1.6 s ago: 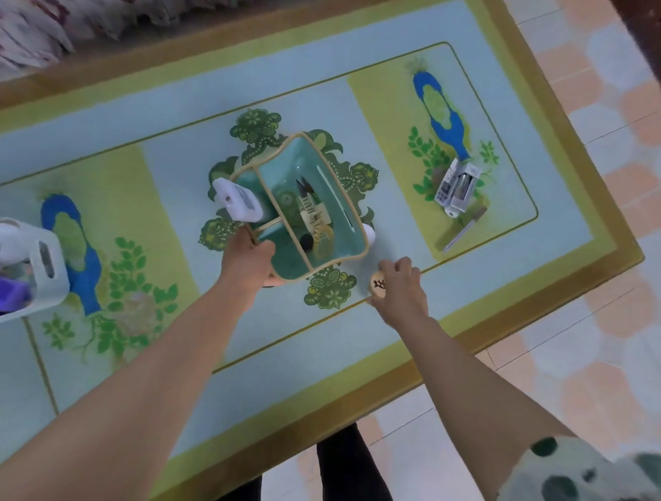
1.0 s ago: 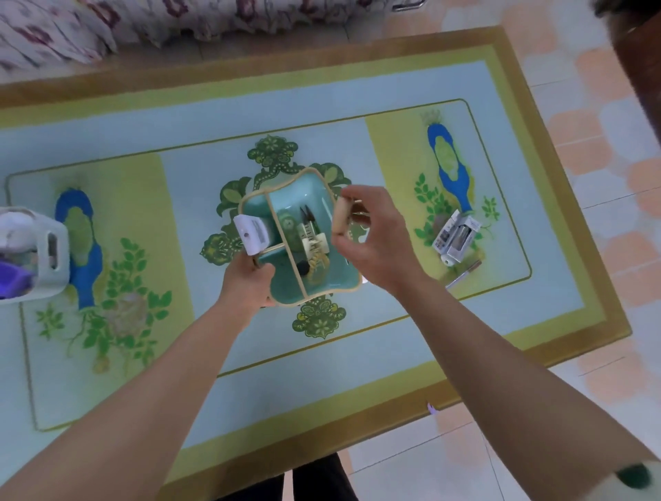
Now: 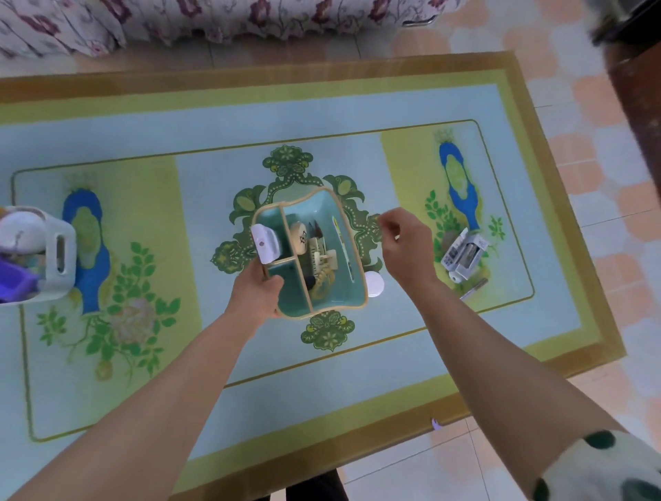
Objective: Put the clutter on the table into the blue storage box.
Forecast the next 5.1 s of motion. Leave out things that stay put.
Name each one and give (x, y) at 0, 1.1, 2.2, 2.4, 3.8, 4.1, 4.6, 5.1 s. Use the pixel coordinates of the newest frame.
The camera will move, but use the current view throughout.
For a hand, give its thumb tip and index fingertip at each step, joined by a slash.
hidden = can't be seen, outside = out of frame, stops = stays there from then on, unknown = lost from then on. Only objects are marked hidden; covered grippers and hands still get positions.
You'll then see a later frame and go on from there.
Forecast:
blue divided storage box: (310, 253) (307, 250) (400, 242) (401, 240) (412, 239) (410, 239) (407, 241) (405, 241)
small white round container: (373, 284) (342, 279) (412, 277) stops
slim pen-like tube: (473, 289) (473, 289) (464, 298) (464, 296) (382, 285) stops
white retail package with barcode: (464, 254) (464, 254) (464, 254) (464, 254) (464, 254) (464, 254) (457, 254) (447, 249)
left hand: (270, 282)/(277, 256) (272, 280)/(276, 256) (364, 263)/(370, 247) (368, 261)/(372, 246) (384, 220)/(375, 242) (380, 223)/(372, 242) (375, 225)/(366, 241) (374, 227)/(365, 240)
right hand: (389, 229)/(380, 223) (353, 285)/(337, 266) (466, 309)/(456, 287) (462, 312)/(453, 296) (396, 283)/(398, 284) (393, 295)/(398, 285) (464, 255)/(486, 254) (457, 267)/(483, 249)

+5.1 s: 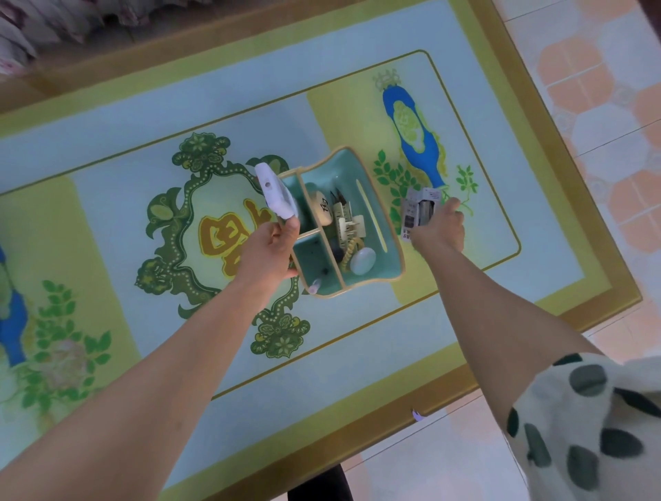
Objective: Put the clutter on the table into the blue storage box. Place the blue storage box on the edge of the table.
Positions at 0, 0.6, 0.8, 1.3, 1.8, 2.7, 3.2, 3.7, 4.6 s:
blue divided storage box: (339, 223) (344, 221) (338, 213) (343, 211) (344, 216) (375, 223) (433, 193) (471, 140) (481, 128)
white retail package with barcode: (420, 212) (398, 193) (344, 238) (578, 132) stops
left hand: (294, 215)/(294, 230) (297, 218)/(298, 233) (295, 227)/(296, 235) (296, 238)/(299, 244) (303, 249)/(303, 242) (346, 239)/(355, 242) (476, 195)/(472, 196) (539, 137)/(543, 134) (572, 109)/(561, 122)
right hand: (421, 237)/(450, 209) (377, 217)/(389, 193) (327, 257)/(331, 228) (341, 266)/(309, 236) (376, 253)/(398, 236) (439, 247)/(438, 232) (571, 206)/(556, 203) (627, 139)/(610, 158) (635, 104)/(627, 103)

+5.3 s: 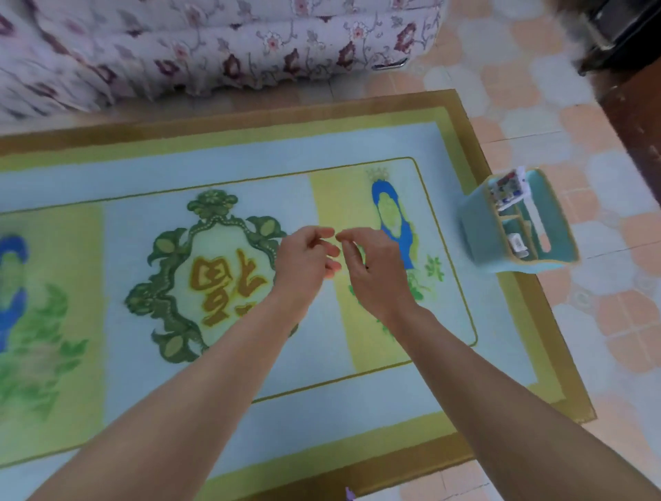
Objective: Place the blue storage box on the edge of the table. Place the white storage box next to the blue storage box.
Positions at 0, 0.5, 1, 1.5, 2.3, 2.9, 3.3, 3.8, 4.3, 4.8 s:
blue divided storage box: (519, 222) (519, 222) (519, 222) (519, 222) (519, 222) (519, 222) (519, 222) (519, 222) (519, 222) (503, 216)
white storage box of toys: hidden outside outside outside outside (408, 321) (566, 352) (579, 329) (574, 329) (574, 327)
left hand: (315, 254)/(334, 235) outside outside outside (4, 318)/(17, 308) (382, 350)/(381, 336) (514, 365)/(520, 361) (526, 345)/(525, 334) (497, 268)/(481, 269) (509, 256)/(511, 256)
right hand: (347, 241)/(336, 241) (17, 325)/(29, 332) outside outside (69, 264)/(66, 260) (447, 329)/(440, 318) (578, 367)/(568, 357) (586, 340)/(582, 337) (585, 341)/(573, 329) (586, 336)/(572, 325)

